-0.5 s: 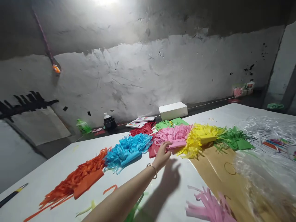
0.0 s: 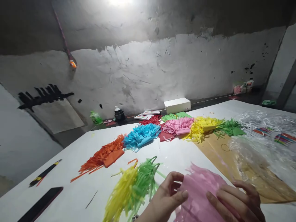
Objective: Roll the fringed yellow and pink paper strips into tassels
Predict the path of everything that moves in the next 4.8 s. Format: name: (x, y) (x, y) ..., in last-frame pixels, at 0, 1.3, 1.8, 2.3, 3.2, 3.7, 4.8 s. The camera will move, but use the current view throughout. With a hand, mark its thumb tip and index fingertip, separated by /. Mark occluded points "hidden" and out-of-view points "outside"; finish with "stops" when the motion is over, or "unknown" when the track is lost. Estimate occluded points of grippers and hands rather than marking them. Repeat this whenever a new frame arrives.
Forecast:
pink fringed paper strip: (201, 197) outside (178, 211) (190, 210) (186, 209) (186, 210) (188, 216)
right hand: (220, 207)/(208, 197) (206, 220)/(195, 210) (214, 210)/(196, 197) (219, 217)/(203, 204) outside/(194, 216) outside (201, 210)/(198, 215)

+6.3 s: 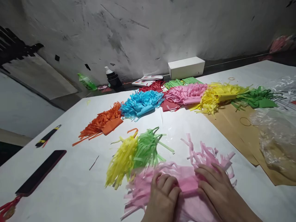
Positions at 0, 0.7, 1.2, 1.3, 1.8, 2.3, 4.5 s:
pink fringed paper strip: (187, 185) (188, 184) (190, 188) (190, 188) (188, 187) (190, 189) (248, 207)
left hand: (179, 189)/(181, 193) (185, 186)/(184, 183) (184, 193)/(186, 194) (182, 191)/(184, 193) (182, 187)/(184, 189) (186, 191)/(187, 196) (228, 192)/(230, 194)
right hand: (204, 185)/(199, 189) (201, 187)/(191, 188) (213, 195)/(199, 194) (208, 190)/(200, 194) (203, 191)/(195, 196) (206, 192)/(198, 200) unknown

